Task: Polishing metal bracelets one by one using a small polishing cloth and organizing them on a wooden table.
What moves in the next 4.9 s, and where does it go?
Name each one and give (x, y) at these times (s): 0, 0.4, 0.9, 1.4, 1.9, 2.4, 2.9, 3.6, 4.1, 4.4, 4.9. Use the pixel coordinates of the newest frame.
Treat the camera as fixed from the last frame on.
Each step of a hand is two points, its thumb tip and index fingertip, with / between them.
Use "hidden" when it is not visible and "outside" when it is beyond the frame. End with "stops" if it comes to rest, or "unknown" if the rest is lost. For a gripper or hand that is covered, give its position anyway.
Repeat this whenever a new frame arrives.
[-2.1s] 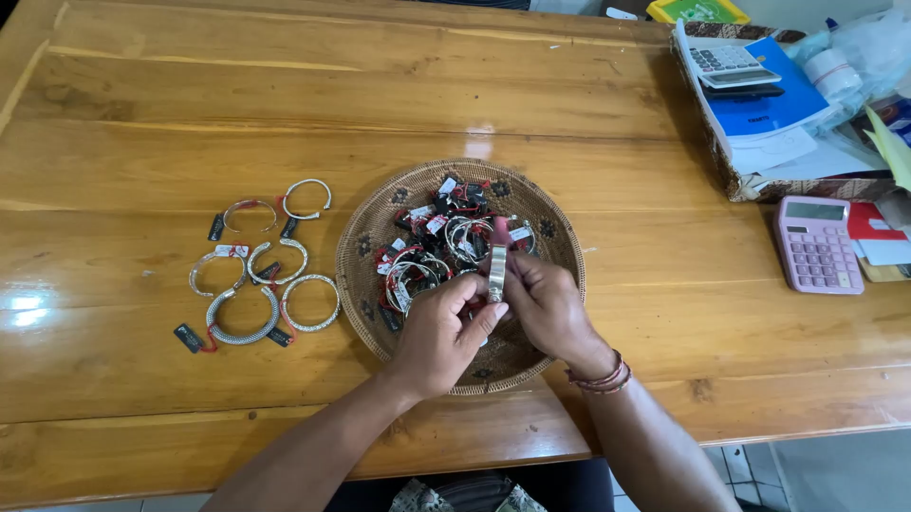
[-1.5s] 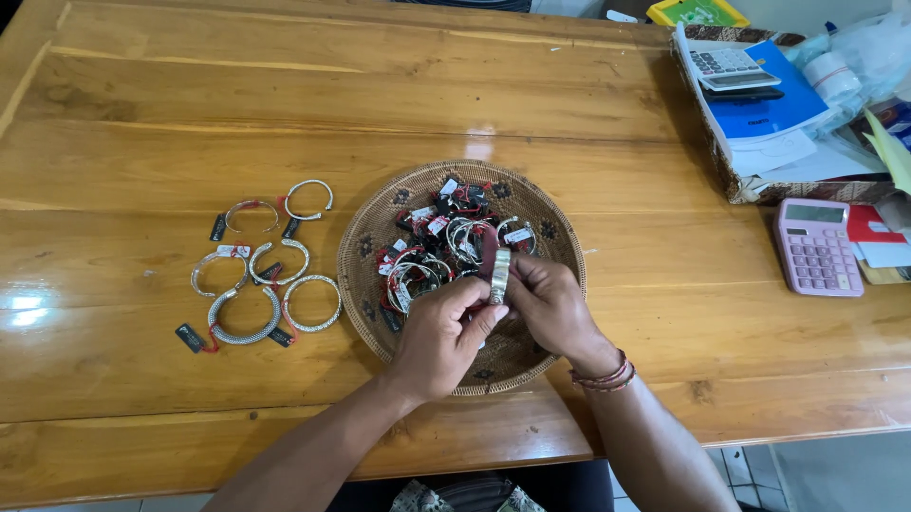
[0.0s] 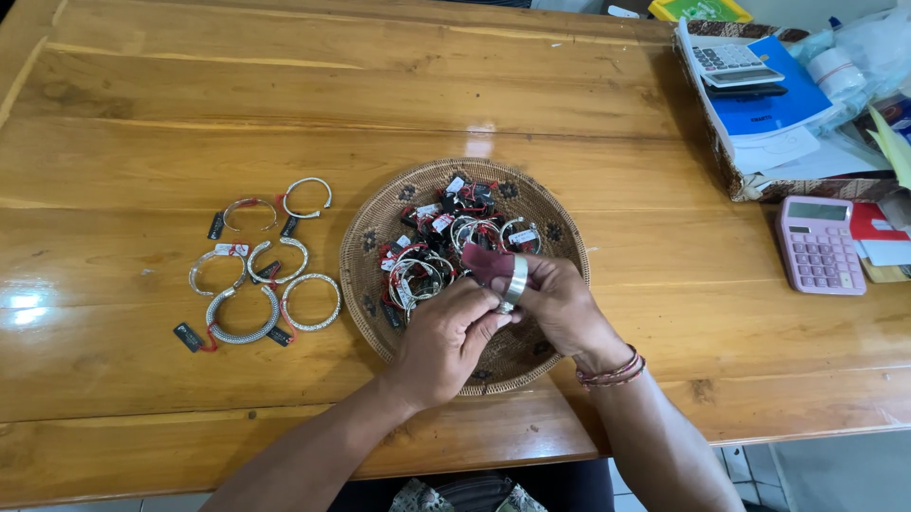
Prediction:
left hand: (508, 306)/(505, 315) (504, 311)/(501, 315) (509, 316)/(507, 318) (508, 317)/(504, 321) (511, 321)/(505, 325) (508, 318)/(495, 329) (508, 325)/(498, 335) (508, 321)/(494, 332) (506, 319)/(491, 338) (507, 320)/(494, 333) (505, 319)/(495, 331)
right hand: (484, 280)/(475, 262) (476, 282)/(474, 265) (488, 286)/(489, 267) (477, 285)/(474, 268) (488, 283)/(487, 279) (469, 275)/(465, 285) (476, 271)/(472, 284) (476, 270)/(461, 279) (497, 260)/(477, 270) (483, 266)/(473, 280) (473, 273)/(465, 282)

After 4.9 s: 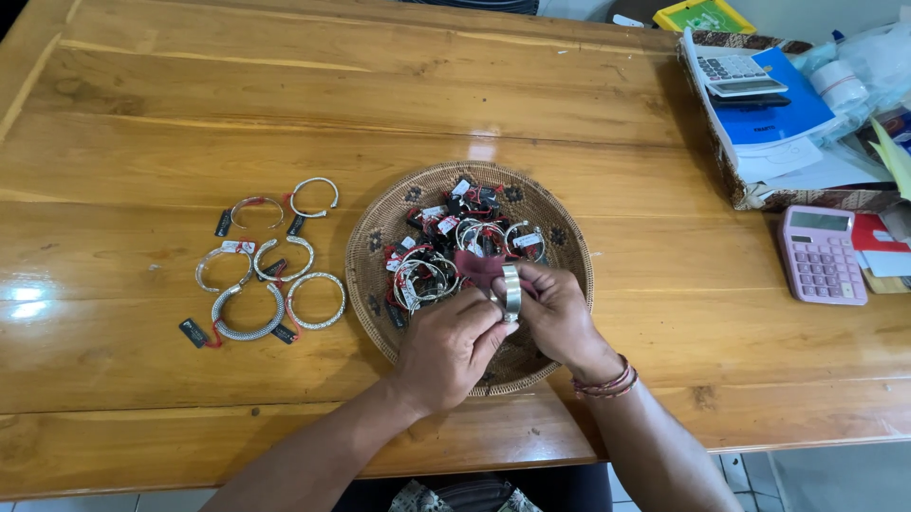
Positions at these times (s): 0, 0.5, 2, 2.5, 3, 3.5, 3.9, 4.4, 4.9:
right hand: (479, 275)/(471, 283) (493, 280)/(486, 284) (481, 286)/(478, 278) (488, 292)/(475, 276) (484, 286)/(471, 279) (500, 284)/(489, 287) (487, 274)/(470, 281) (493, 272)/(485, 282) (480, 285)/(467, 281)

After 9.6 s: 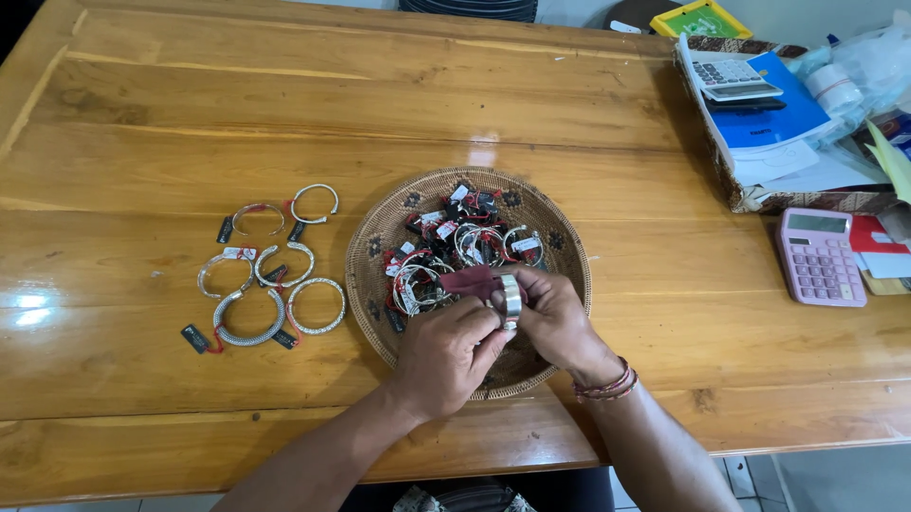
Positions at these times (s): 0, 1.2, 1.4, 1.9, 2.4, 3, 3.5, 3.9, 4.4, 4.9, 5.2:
wide silver cuff bracelet: (511, 302) (493, 280) (499, 284) (505, 288) (515, 294) (511, 293) (511, 291) (506, 283) (508, 293) (500, 288) (500, 283)
maroon polishing cloth: (471, 282) (498, 290) (499, 284) (484, 281) (483, 269) (476, 278) (479, 279) (478, 271) (488, 271) (496, 250) (493, 247)
left hand: (510, 326)/(494, 339) (503, 314)/(501, 309) (494, 313)/(497, 310) (500, 316)/(491, 325) (504, 326)/(498, 328) (497, 321)/(484, 337) (502, 320)/(494, 326) (502, 311)/(494, 314) (497, 315)/(496, 322) (491, 318)/(490, 323) (491, 314)/(490, 315)
right hand: (469, 293)/(455, 280) (511, 273)/(495, 265) (493, 283)/(486, 262) (489, 283)/(489, 293) (494, 275)/(498, 282) (490, 284)/(498, 287) (496, 279)/(499, 267) (501, 277)/(499, 258) (497, 288)/(496, 293) (506, 272)/(514, 289) (508, 268)/(510, 265)

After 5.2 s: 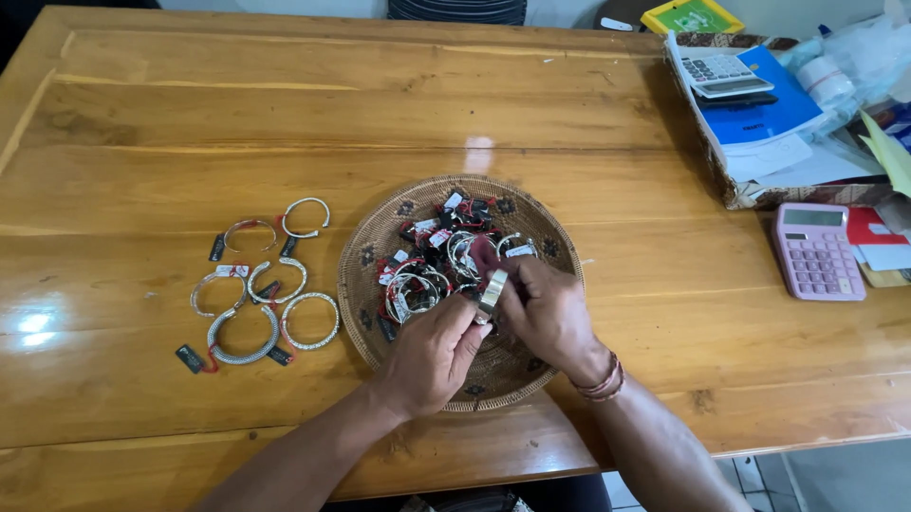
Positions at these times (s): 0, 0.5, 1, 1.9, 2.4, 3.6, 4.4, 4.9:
wide silver cuff bracelet: (491, 294) (485, 291) (487, 294) (494, 302) (485, 293) (451, 269) (459, 310) (469, 312)
maroon polishing cloth: (484, 257) (487, 253) (500, 247) (505, 256) (493, 260) (489, 293) (479, 317) (484, 322)
left hand: (483, 326)/(483, 327) (478, 312)/(472, 301) (476, 315)/(478, 315) (474, 318)/(476, 312) (468, 310)/(470, 304) (439, 284)/(444, 282) (453, 299)/(466, 302) (456, 300)/(464, 308)
right hand: (500, 278)/(502, 275) (498, 281)/(500, 289) (486, 274)/(490, 300) (487, 278)/(489, 295) (479, 289)/(477, 295) (493, 312)/(488, 309) (461, 323)/(465, 323) (474, 323)/(467, 321)

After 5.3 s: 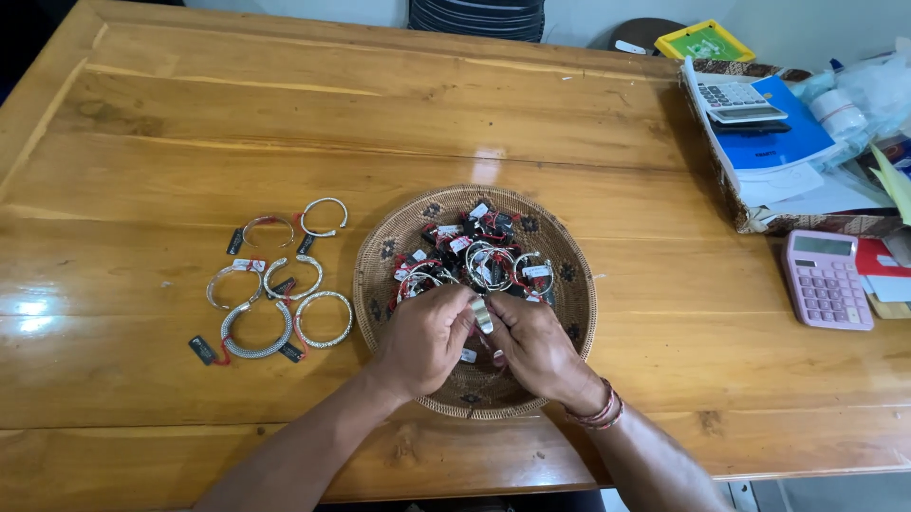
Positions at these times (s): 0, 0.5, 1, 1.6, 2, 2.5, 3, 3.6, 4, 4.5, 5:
wide silver cuff bracelet: (481, 316) (483, 317) (481, 318) (478, 321) (480, 315) (476, 316) (504, 316) (465, 292) (503, 307) stops
maroon polishing cloth: (494, 338) (493, 344) (491, 346) (501, 342) (506, 316) (505, 311) (525, 309) (496, 294) (481, 322) (478, 311) (474, 305)
left hand: (470, 304)/(472, 317) (470, 304)/(471, 319) (473, 305)/(466, 329) (466, 300)/(464, 320) (468, 303)/(467, 323) (464, 304)/(466, 320) (493, 339)/(502, 343) (467, 305)/(475, 301) (480, 327)/(496, 305) (480, 337)/(495, 323) (480, 338)/(491, 326)
right hand: (486, 315)/(484, 328) (484, 317)/(483, 335) (481, 319)/(485, 340) (486, 303)/(499, 323) (487, 325)/(489, 336) (487, 319)/(476, 276) (528, 295)/(515, 286) (505, 298)/(496, 265) (474, 311)/(485, 293) (479, 311)/(480, 288) (474, 315)/(474, 305)

